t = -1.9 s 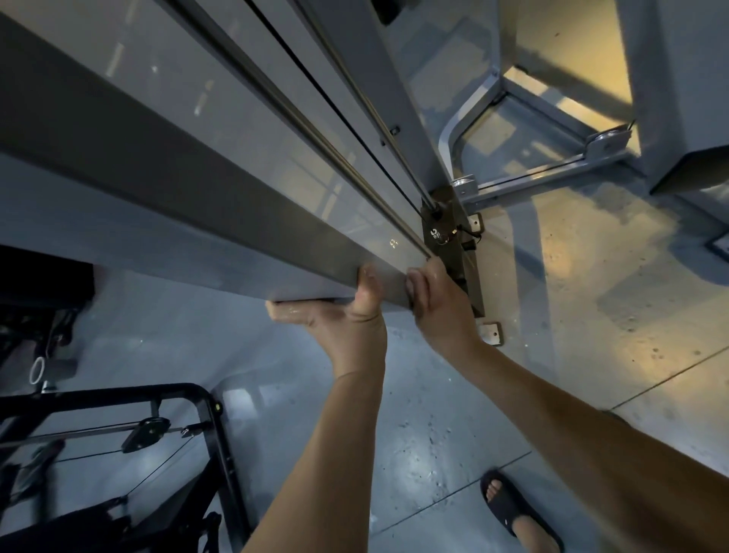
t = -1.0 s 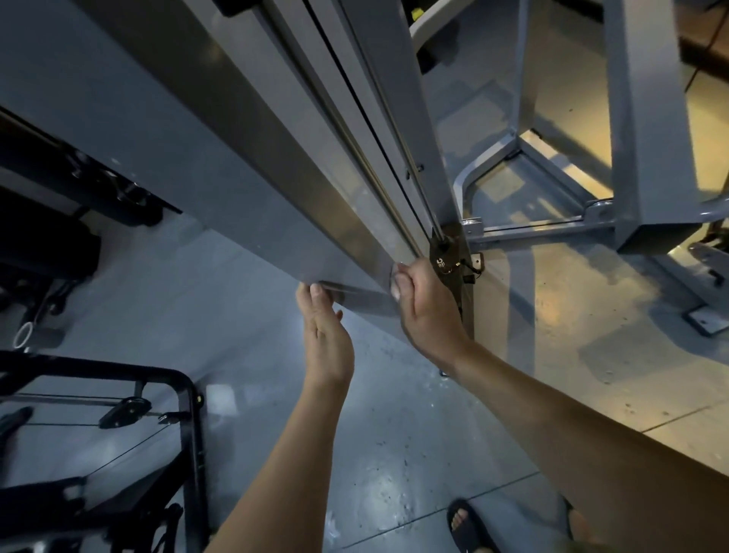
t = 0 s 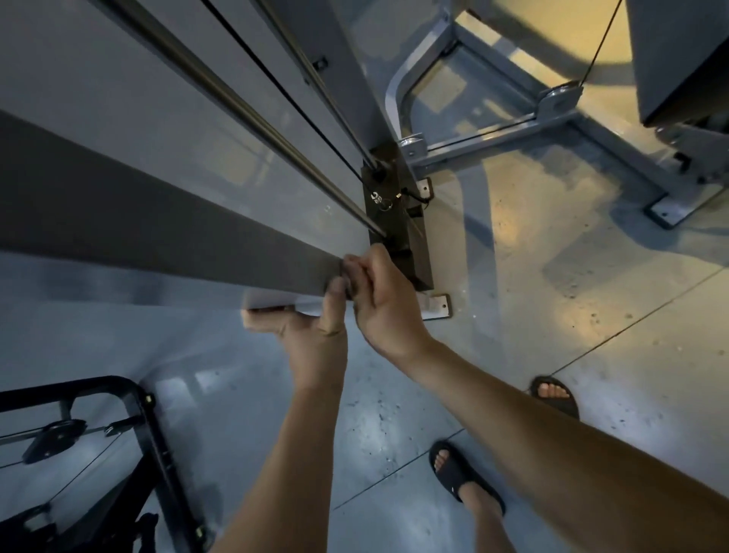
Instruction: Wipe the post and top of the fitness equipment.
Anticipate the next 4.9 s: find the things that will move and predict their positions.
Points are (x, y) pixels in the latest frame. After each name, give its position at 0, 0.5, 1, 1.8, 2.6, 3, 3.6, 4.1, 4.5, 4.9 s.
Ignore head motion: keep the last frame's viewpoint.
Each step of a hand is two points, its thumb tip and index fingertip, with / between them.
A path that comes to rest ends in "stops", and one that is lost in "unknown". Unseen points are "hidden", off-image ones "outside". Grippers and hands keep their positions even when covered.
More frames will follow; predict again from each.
small grey-white cleaning cloth: (347, 283) hidden hidden (370, 300) (420, 333) (439, 341) (444, 343) (442, 358) (440, 347) (430, 304)
left hand: (342, 274)/(285, 275) (337, 273)/(273, 284) (369, 282)/(305, 282) (357, 278)/(298, 287) (403, 351)/(397, 332) (398, 339)/(417, 345) (407, 342)/(416, 324) (420, 356)/(423, 362) (407, 332)/(422, 341) (388, 309)/(354, 298)
right hand: (350, 265)/(358, 279) (371, 264)/(376, 279) (380, 265)/(387, 280) (372, 286)/(375, 295) (429, 326)/(427, 324) (451, 320)/(451, 335) (475, 312)/(477, 315) (450, 343)/(459, 347) (440, 342)/(437, 335) (429, 298)/(429, 317)

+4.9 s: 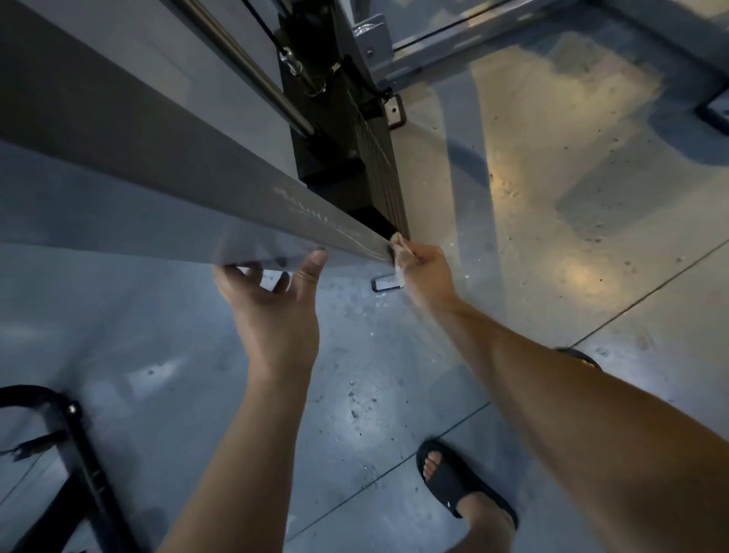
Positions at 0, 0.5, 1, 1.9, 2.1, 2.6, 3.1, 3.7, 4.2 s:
small grey-white cleaning cloth: (401, 251) (394, 252) (379, 253) (370, 247) (364, 240) (362, 239) (356, 223) (346, 223) (317, 194)
left hand: (311, 251)/(239, 234) (316, 253)/(249, 234) (313, 257)/(251, 243) (314, 261)/(255, 249) (313, 262)/(254, 249) (315, 262)/(256, 252) (312, 258)/(260, 250) (233, 221)/(174, 219) (243, 233)/(183, 235)
right hand: (399, 243)/(402, 273) (397, 256)/(391, 249) (390, 269)/(378, 255) (386, 278)/(369, 244) (374, 259)/(364, 237) (372, 268)/(360, 241) (366, 247)/(354, 228) (351, 258)/(351, 206) (325, 249)/(327, 174)

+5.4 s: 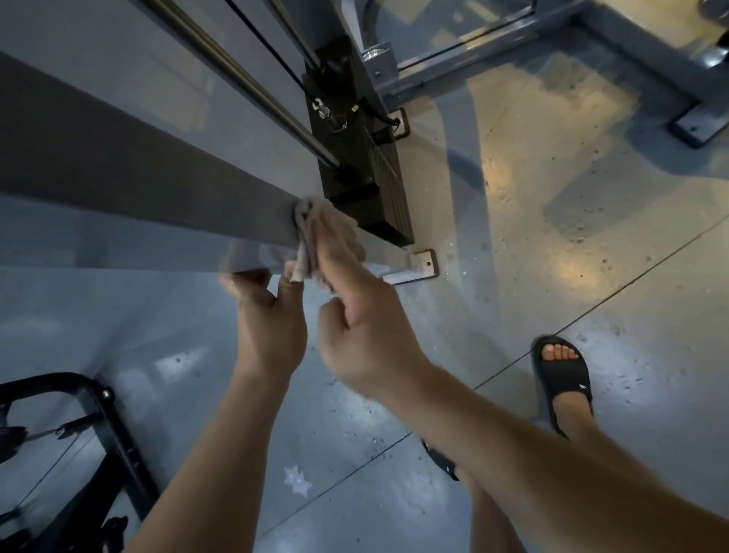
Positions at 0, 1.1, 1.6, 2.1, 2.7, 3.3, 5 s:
small grey-white cleaning cloth: (322, 236) (276, 222) (275, 204) hidden hidden hidden hidden
left hand: (289, 260)/(255, 260) (111, 272)/outside outside unknown
right hand: (337, 303)/(321, 224) (283, 289)/(285, 190) (242, 273)/(261, 152) unknown

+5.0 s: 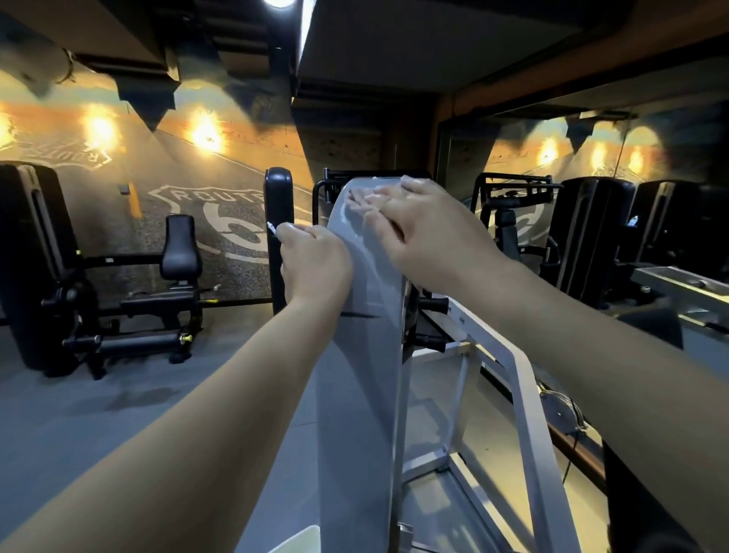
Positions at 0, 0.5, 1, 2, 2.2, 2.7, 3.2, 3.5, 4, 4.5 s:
small grey-white cleaning cloth: (367, 205) (354, 203) (389, 195) (362, 189) (352, 184) (370, 211) (390, 242) (395, 230) (412, 239) (382, 229)
left hand: (302, 231)/(307, 236) (305, 233)/(311, 236) (305, 223)/(311, 231) (289, 231)/(300, 236) (287, 231)/(300, 238) (278, 234)/(296, 239) (256, 260)/(276, 264) (251, 281)/(268, 285) (288, 229)/(303, 239) (302, 167)/(315, 167)
right hand: (374, 212)/(366, 195) (365, 218)/(353, 204) (393, 162)/(389, 147) (348, 234)/(326, 204) (353, 198)/(343, 174) (330, 218)/(325, 186) (327, 294)/(322, 252) (321, 267)/(326, 222) (339, 280)/(346, 231) (371, 197)/(354, 179)

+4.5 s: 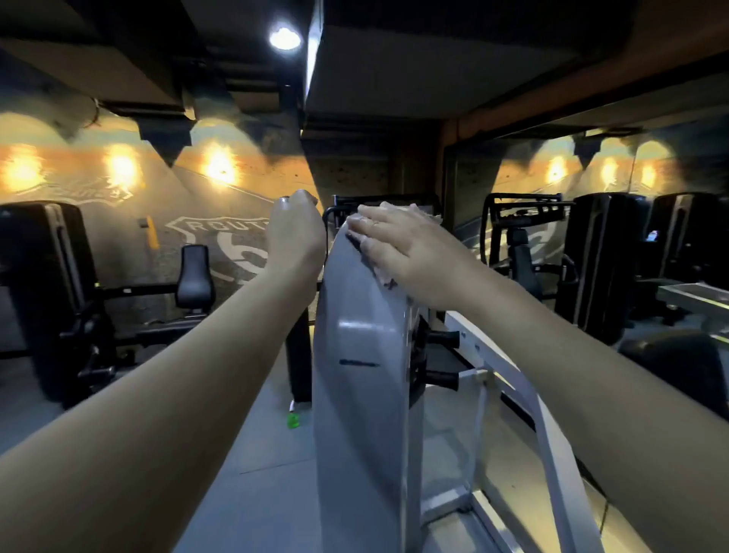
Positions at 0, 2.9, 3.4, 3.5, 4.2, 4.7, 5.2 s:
small grey-white cleaning cloth: (382, 268) hidden hidden hidden (417, 209) (407, 203) (411, 205)

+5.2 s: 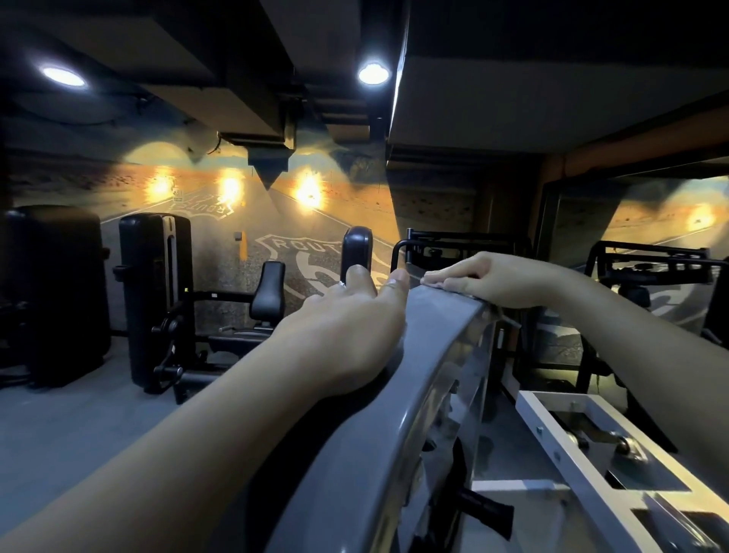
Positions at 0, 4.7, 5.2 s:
small grey-white cleaning cloth: (461, 292) (407, 347) (347, 341)
left hand: (373, 277)/(372, 268) (315, 295)/(316, 318) (253, 294)/(277, 304)
right hand: (438, 282)/(420, 281) (391, 350)/(349, 343) (381, 312)/(354, 308)

